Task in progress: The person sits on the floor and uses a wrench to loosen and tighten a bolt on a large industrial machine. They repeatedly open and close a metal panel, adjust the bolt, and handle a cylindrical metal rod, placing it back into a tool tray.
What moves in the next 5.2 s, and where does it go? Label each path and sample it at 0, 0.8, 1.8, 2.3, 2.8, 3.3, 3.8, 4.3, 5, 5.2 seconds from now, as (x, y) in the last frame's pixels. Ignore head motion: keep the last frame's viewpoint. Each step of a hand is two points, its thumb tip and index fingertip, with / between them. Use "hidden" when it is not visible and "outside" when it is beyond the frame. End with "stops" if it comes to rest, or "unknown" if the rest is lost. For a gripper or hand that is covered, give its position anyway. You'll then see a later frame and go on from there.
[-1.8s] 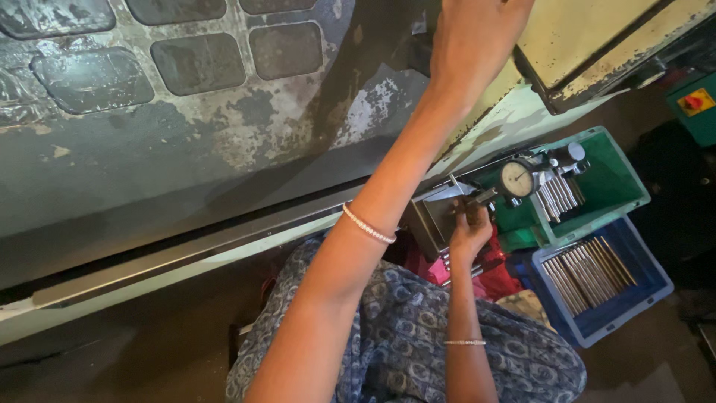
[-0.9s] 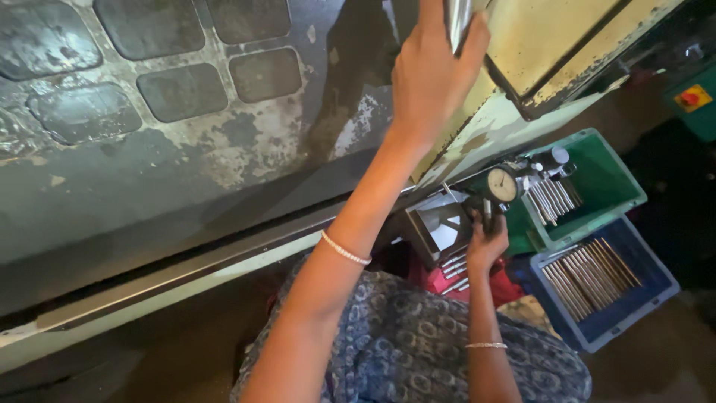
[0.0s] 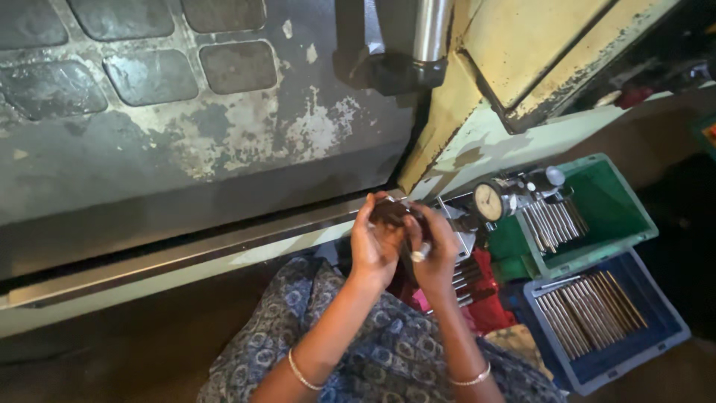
shiny machined steel rod: (421, 252) (442, 201) (403, 225) (399, 227) (372, 249) (422, 222) (394, 232) (385, 240) (370, 253) (365, 260)
flat metal snap gauges: (390, 213) (404, 222) (384, 238) (388, 238) (362, 200) (394, 209) (410, 207) (415, 221) (392, 224) (383, 226)
left hand: (366, 199)/(384, 196) (386, 208)/(397, 218) (378, 211)/(387, 223) (384, 211)/(395, 221) (346, 190)/(364, 202) (375, 191)/(385, 196) (399, 189)/(406, 194) (415, 204)/(420, 202) (381, 206)/(386, 201) (371, 208)/(376, 204)
right hand: (410, 219)/(415, 207) (457, 208)/(445, 209) (420, 243)/(417, 229) (407, 260)/(410, 244) (373, 259)/(376, 236) (405, 238)/(404, 235) (406, 245)/(403, 237) (397, 254)/(384, 262) (368, 270)/(367, 257) (360, 277)/(356, 259)

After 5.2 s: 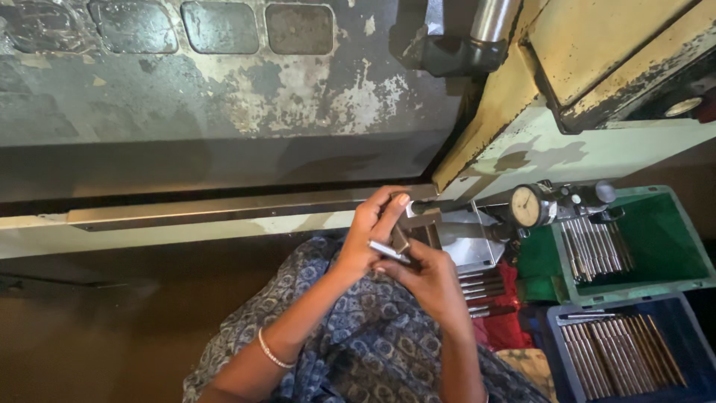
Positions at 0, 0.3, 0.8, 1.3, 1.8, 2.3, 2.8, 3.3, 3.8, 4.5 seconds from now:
shiny machined steel rod: (389, 252) (384, 267) (429, 269) (445, 225) (435, 215) (459, 226) (505, 234) (552, 237) (574, 235) hidden
flat metal snap gauges: (414, 221) (411, 222) (376, 198) (401, 209) (410, 217) (431, 236) hidden hidden hidden hidden
left hand: (405, 200)/(410, 199) (401, 202)/(407, 202) (362, 182)/(372, 182) (369, 187)/(384, 195) (393, 207)/(406, 209) (425, 226)/(419, 224) (428, 239)/(427, 233) (421, 239)/(424, 238) stops
right hand: (382, 267)/(381, 250) (374, 281)/(375, 266) (404, 262)/(418, 280) (426, 233)/(420, 231) (424, 225)/(429, 229) (450, 239)/(463, 248) (495, 225)/(509, 238) (544, 249)/(552, 248) (583, 242)/(579, 228) (629, 238)/(612, 224)

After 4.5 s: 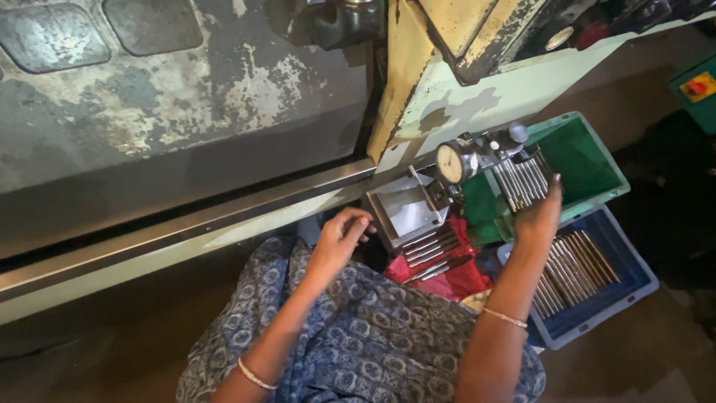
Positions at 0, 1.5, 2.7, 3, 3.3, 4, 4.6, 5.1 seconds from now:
dull brownish steel rod: hidden (432, 272) (414, 9) (394, 1) (408, 2) outside stops
left hand: (365, 220)/(369, 219) outside outside outside outside outside outside outside
right hand: (559, 175)/(544, 165) (444, 254)/(437, 269) outside outside outside outside outside outside

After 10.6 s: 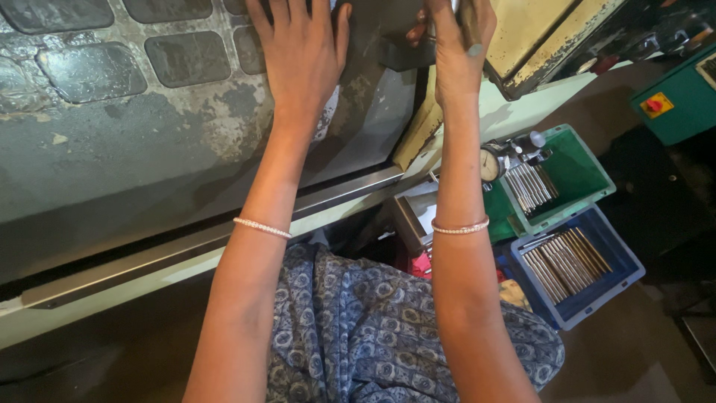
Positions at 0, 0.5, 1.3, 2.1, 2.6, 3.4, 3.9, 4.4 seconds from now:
dull brownish steel rod: (470, 28) (470, 30) (468, 32) (472, 34) (480, 36) (474, 49) (478, 45) (485, 48)
left hand: (340, 8)/outside (341, 10)/outside (344, 15)/outside (351, 14)/outside (357, 13)/outside (354, 18)/outside (353, 22)/outside (361, 30)/outside
right hand: outside outside outside outside outside (438, 1)/(440, 4) (439, 1)/(445, 0) (447, 0)/(452, 2)

